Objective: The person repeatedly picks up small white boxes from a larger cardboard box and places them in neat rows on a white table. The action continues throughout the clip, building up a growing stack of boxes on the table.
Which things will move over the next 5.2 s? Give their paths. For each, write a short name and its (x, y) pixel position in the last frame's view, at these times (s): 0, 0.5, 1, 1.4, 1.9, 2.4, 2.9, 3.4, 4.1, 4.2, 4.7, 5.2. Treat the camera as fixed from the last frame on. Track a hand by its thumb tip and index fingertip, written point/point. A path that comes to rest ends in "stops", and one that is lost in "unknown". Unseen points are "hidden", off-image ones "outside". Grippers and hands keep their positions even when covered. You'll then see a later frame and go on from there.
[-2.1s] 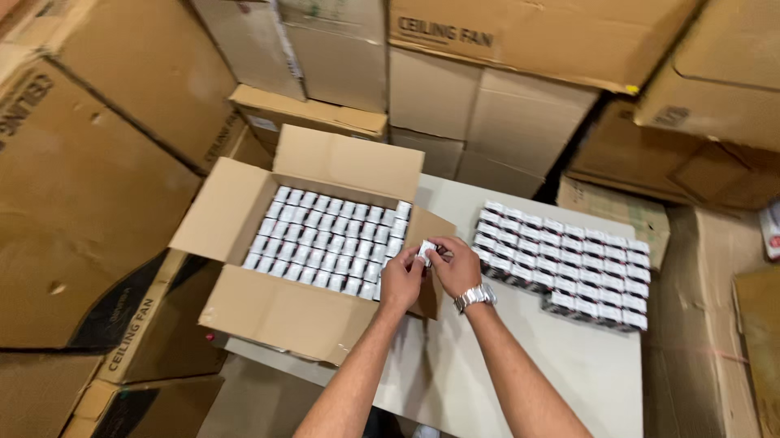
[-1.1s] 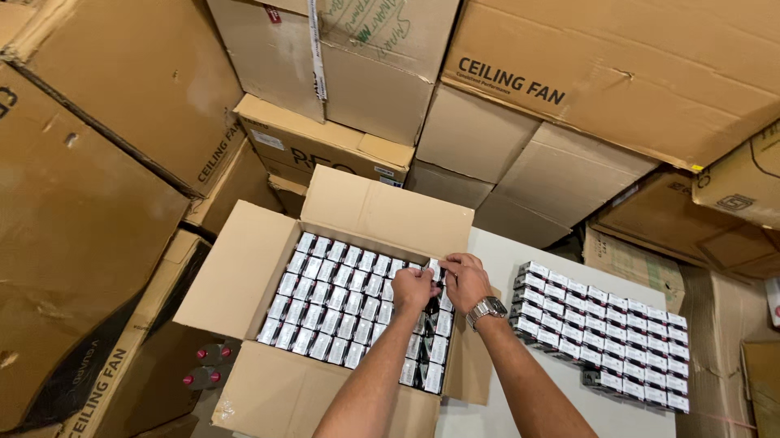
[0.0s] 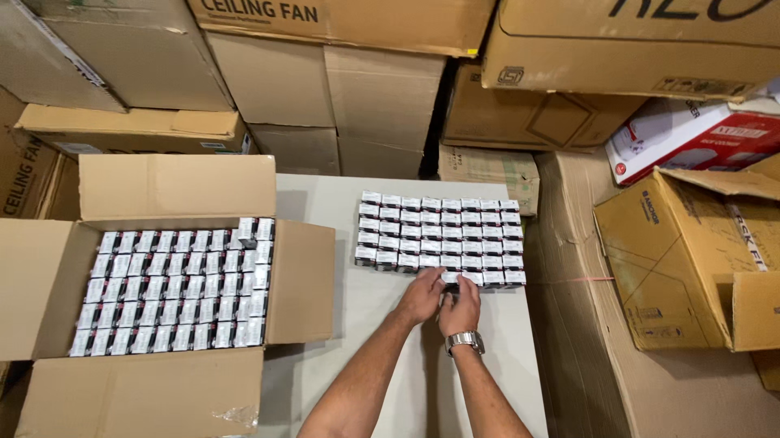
small white and black box: (450, 279) (431, 288) (256, 269) (228, 249) (249, 247) stops
small white and black box: (473, 279) (473, 279) (473, 279) (473, 279) (473, 279) (473, 279) (479, 283) (470, 292) (290, 261) (253, 256) (237, 273) (246, 276)
left hand: (441, 280)/(445, 270) (430, 297)/(425, 287) (263, 274)/(254, 266) (232, 255)/(228, 254) (251, 254)/(247, 258) (316, 229)/(316, 228) (469, 288)/(470, 274) (465, 297)/(465, 278) (286, 276)/(277, 255) (249, 273)/(240, 253) (235, 279)/(241, 278) (246, 285)/(245, 283)
right hand: (449, 295)/(457, 276) (435, 296)/(440, 282) (261, 256)/(261, 245) (233, 240)/(227, 234) (267, 238)/(252, 235) (379, 274)/(373, 257) (481, 299)/(493, 282) (471, 304)/(483, 291) (295, 264)/(301, 248) (260, 261)/(264, 244) (235, 268)/(235, 259) (255, 273)/(248, 266)

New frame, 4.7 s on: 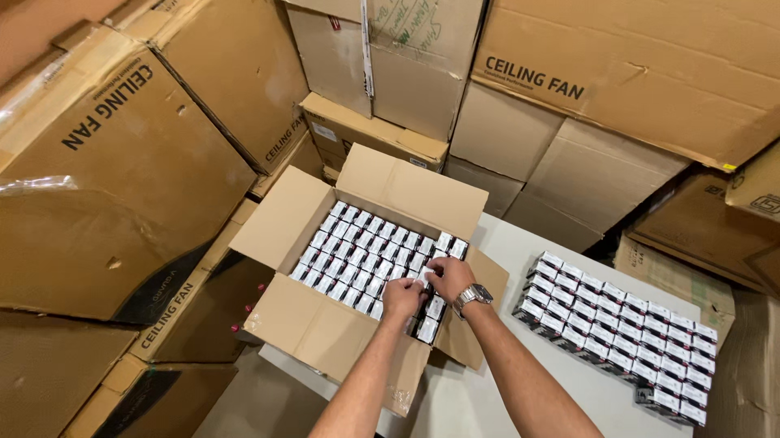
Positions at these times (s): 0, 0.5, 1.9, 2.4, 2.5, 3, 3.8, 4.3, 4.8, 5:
small white and black box: (425, 277) (432, 283) (439, 286) stops
small white and black box: (665, 400) (665, 400) (675, 410) (662, 416) (655, 412) (523, 348) (422, 296) (430, 305) (434, 310) (434, 310)
left hand: (423, 282)/(425, 282) (430, 291)/(425, 288) (676, 419)/(678, 400) (662, 426)/(660, 407) (652, 421)/(654, 400) (517, 360)/(514, 337) (422, 303)/(423, 306) (428, 311)/(425, 313) (570, 329)/(557, 315) (654, 398)/(645, 376)
right hand: (426, 273)/(426, 265) (440, 284)/(435, 275) (671, 432)/(697, 424) (664, 433)/(685, 427) (663, 432)/(678, 421) (534, 359)/(539, 341) (425, 291)/(422, 286) (446, 308)/(433, 298) (571, 350)/(573, 330) (638, 396)/(651, 381)

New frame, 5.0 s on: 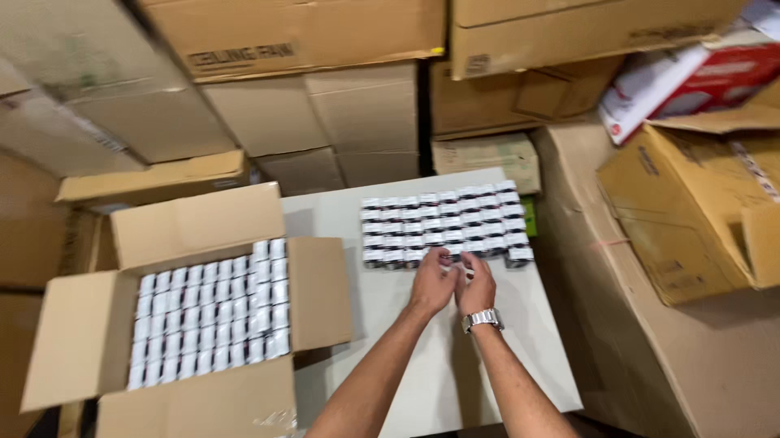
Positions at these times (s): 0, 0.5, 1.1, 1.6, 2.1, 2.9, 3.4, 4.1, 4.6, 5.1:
small white and black box: (519, 254) (523, 255) (491, 258) (319, 291) (255, 334) (273, 347) stops
small white and black box: (372, 255) (372, 255) (372, 255) (372, 255) (372, 255) (372, 255) (372, 255) (376, 270) (303, 272) (235, 322)
left hand: (457, 268)/(449, 253) (523, 266)/(515, 248) (486, 263)/(483, 254) (319, 296)/(311, 290) (246, 348)/(252, 348) (264, 355)/(273, 355) (327, 282)/(331, 273) (370, 280)/(365, 260) (300, 281)/(286, 264) (237, 332)/(236, 330)
right hand: (460, 270)/(462, 252) (523, 271)/(536, 250) (500, 262)/(502, 248) (326, 287)/(322, 275) (260, 323)/(253, 322) (272, 339)/(263, 341) (363, 276)/(366, 260) (386, 276)/(376, 260) (316, 276)/(299, 258) (238, 324)/(227, 313)

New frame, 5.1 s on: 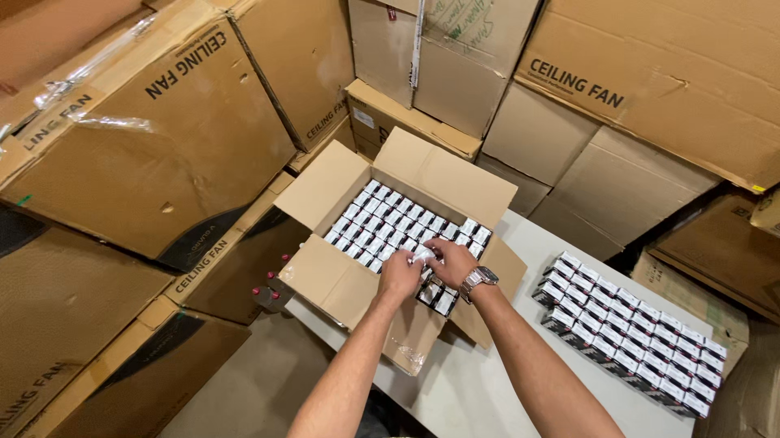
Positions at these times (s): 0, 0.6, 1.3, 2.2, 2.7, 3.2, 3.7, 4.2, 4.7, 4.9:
small white and black box: (423, 255) (414, 287) (409, 283) stops
small white and black box: (562, 318) (562, 318) (562, 318) (547, 318) (521, 268) (422, 252) (421, 268) stops
left hand: (426, 264)/(420, 261) (412, 287)/(409, 298) (514, 266)/(509, 262) (537, 315)/(542, 309) (512, 278)/(508, 270) (419, 256)/(416, 257) (419, 270)/(408, 276) (449, 246)/(441, 242) (564, 320)/(566, 309) (577, 335)/(580, 322)
right hand: (425, 258)/(421, 244) (420, 283)/(416, 278) (513, 273)/(513, 261) (550, 327)/(560, 315) (528, 271)/(533, 263) (425, 250)/(423, 240) (425, 263)/(424, 260) (466, 258)/(464, 245) (561, 333)/(577, 324) (566, 352)/(584, 338)

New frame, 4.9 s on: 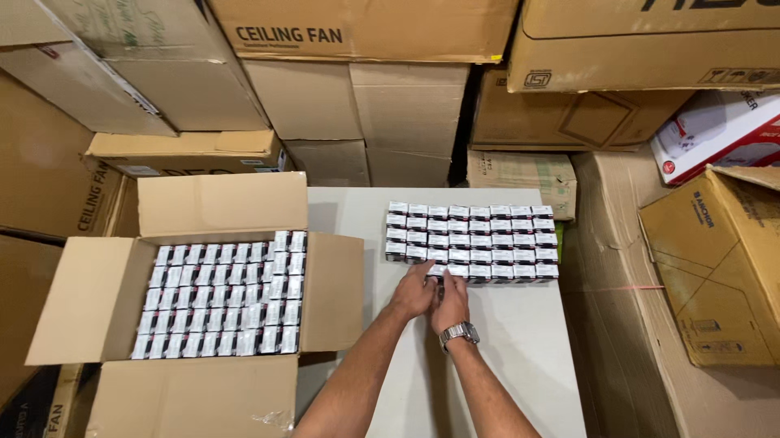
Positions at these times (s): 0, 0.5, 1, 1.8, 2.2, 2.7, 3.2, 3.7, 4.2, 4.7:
small white and black box: (436, 271) (437, 277) (423, 285) (247, 268) (258, 276) (262, 285) (259, 290) stops
small white and black box: (458, 270) (458, 270) (458, 270) (458, 270) (458, 270) (458, 270) (458, 270) (460, 274) (444, 286) (307, 243)
left hand: (433, 278)/(434, 261) (433, 282)/(433, 271) (413, 286)/(420, 275) (243, 275)/(244, 273) (249, 284)/(254, 291) (243, 283)/(249, 296) (349, 256)/(354, 259) (453, 283)/(455, 265) (439, 294)/(437, 277) (307, 251)/(303, 239)
right hand: (436, 295)/(445, 271) (435, 296)/(446, 276) (423, 294)/(426, 276) (251, 266)/(248, 253) (265, 274)/(264, 265) (277, 266)/(270, 261) (390, 265)/(393, 254) (457, 288)/(467, 268) (447, 293)/(455, 285) (312, 247)/(316, 235)

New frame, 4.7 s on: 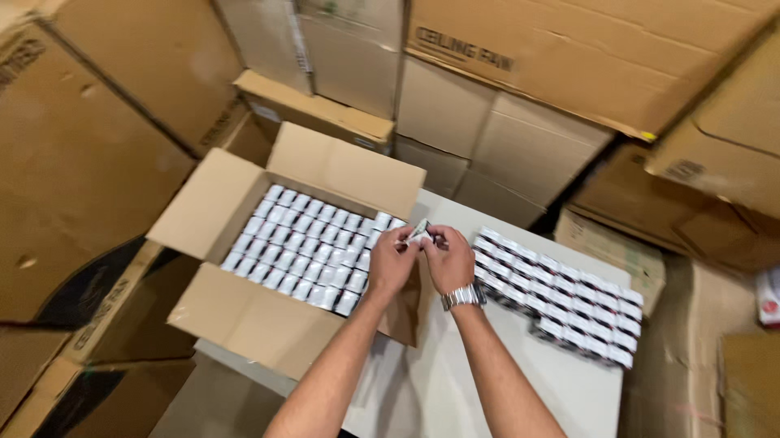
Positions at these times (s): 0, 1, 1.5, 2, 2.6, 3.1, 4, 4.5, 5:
small white and black box: (418, 235) (361, 231) (358, 237) stops
small white and black box: (550, 327) (550, 327) (550, 327) (549, 327) (518, 326) (408, 232) (368, 217) stops
left hand: (416, 242)/(414, 229) (357, 232)/(353, 232) (441, 253)/(443, 244) (544, 329)/(545, 316) (511, 334)/(514, 319) (404, 237)/(402, 227) (362, 217)/(365, 219) (390, 207)/(387, 198) (535, 329)/(542, 317)
right hand: (423, 240)/(429, 230) (369, 230)/(365, 223) (443, 256)/(444, 241) (538, 341)/(555, 332) (523, 338)/(534, 328) (418, 233)/(420, 220) (374, 216)/(373, 210) (420, 233)/(424, 224) (554, 342)/(572, 338)

